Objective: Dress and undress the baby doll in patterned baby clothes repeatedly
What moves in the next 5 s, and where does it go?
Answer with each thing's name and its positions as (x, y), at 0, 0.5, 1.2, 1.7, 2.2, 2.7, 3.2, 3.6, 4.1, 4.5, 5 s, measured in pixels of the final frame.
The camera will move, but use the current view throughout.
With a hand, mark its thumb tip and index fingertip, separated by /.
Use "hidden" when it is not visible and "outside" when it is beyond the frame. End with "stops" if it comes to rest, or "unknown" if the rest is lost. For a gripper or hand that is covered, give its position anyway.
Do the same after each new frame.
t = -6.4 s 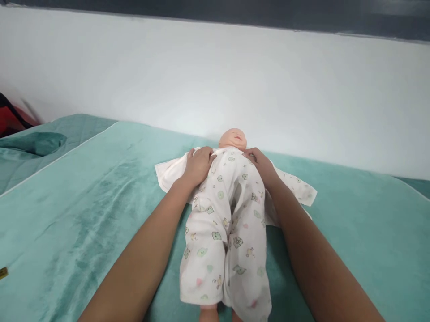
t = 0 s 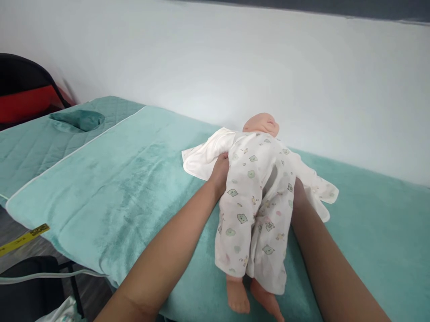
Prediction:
baby doll: (259, 183) (258, 183) (254, 183) (256, 182) (256, 182) (252, 198) stops
white patterned baby pants: (257, 206) (256, 203) (252, 202) (252, 201) (252, 201) (254, 213) (248, 213) (246, 220) (246, 218) stops
left hand: (242, 162)/(239, 160) (245, 159)/(240, 159) (232, 154)/(235, 156) (237, 153)/(245, 153) (238, 153)/(240, 151) (211, 230)/(218, 213) (220, 278)/(222, 254) (218, 277)/(217, 268) (220, 283)/(219, 265) (225, 291)/(226, 269) (254, 298)/(257, 294)

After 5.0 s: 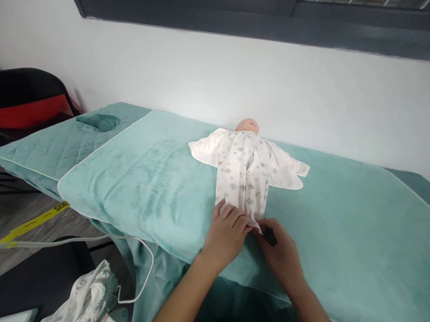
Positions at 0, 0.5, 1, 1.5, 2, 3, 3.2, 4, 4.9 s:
white patterned baby pants: (243, 179) (244, 184) (244, 185) (244, 208) stops
left hand: (249, 227)/(251, 226) (246, 238)/(247, 237) (221, 207)/(224, 211) (220, 169)/(224, 166) (223, 172)/(226, 170) (219, 177)/(221, 180) (213, 169)/(213, 176) (197, 160)/(196, 155) (233, 172)/(241, 172)
right hand: (257, 231)/(257, 228) (263, 242)/(253, 238) (275, 219)/(272, 217) (259, 184)/(254, 183) (265, 194)/(265, 200) (268, 192)/(265, 194) (280, 185)/(279, 185) (275, 152)/(275, 156) (225, 135)/(231, 129)

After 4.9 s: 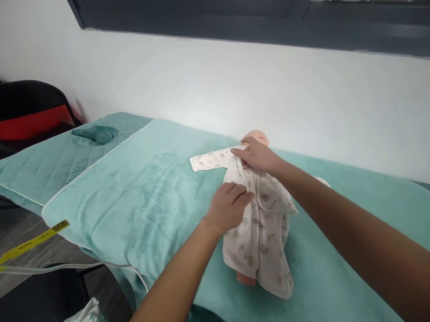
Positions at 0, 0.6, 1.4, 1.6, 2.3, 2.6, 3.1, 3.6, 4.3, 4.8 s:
left hand: (243, 198)/(253, 198) (248, 193)/(254, 191) (257, 146)/(258, 155) (256, 148)/(259, 150) (257, 149)/(258, 151) (259, 149)/(260, 150) (262, 144)/(258, 145) (257, 147)/(257, 144) stops
right hand: (232, 152)/(239, 143) (261, 148)/(262, 142) (259, 156)/(267, 159) (264, 154)/(269, 160) (266, 150)/(263, 151) (265, 149)/(263, 149) (264, 152)/(257, 150) (260, 156)/(255, 152) (264, 153)/(263, 148) (262, 155)/(261, 148)

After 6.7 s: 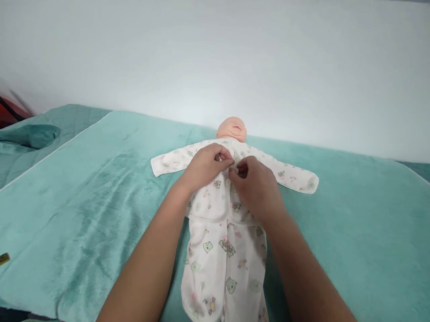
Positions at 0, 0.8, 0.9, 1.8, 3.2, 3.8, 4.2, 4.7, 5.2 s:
left hand: (233, 161)/(232, 164) (236, 153)/(234, 156) (235, 153)/(234, 156) (232, 157)/(231, 152) (227, 177)/(225, 180) (234, 178)/(231, 178) (236, 177)/(233, 176) (235, 175)/(233, 172) (232, 176)/(232, 172)
right hand: (231, 170)/(238, 174) (242, 160)/(241, 164) (241, 161)/(242, 165) (235, 165)/(234, 165) (231, 188)/(236, 185) (235, 170)/(242, 184) (234, 171)/(240, 185) (237, 168)/(240, 185) (234, 182)/(237, 178)

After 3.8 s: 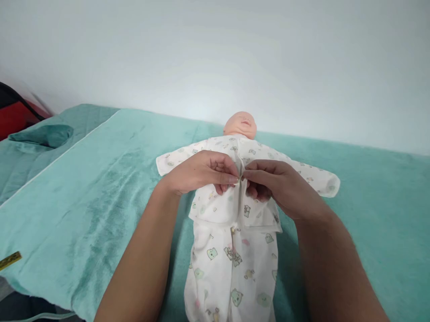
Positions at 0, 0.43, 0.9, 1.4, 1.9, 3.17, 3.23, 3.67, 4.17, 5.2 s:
left hand: (241, 182)/(238, 181) (244, 180)/(240, 178) (243, 178)/(240, 174) (239, 179)/(238, 173) (239, 179)/(241, 171) (232, 161)/(232, 158) (222, 155)/(225, 150) (198, 160)/(205, 143) (163, 171)/(160, 160) (173, 168)/(172, 154)
right hand: (242, 171)/(250, 188) (241, 173)/(248, 189) (245, 170)/(248, 188) (241, 185)/(245, 181) (237, 184)/(243, 180) (241, 171)/(244, 175) (246, 165)/(248, 168) (260, 155)/(256, 146) (318, 182)/(320, 179) (302, 179)/(303, 169)

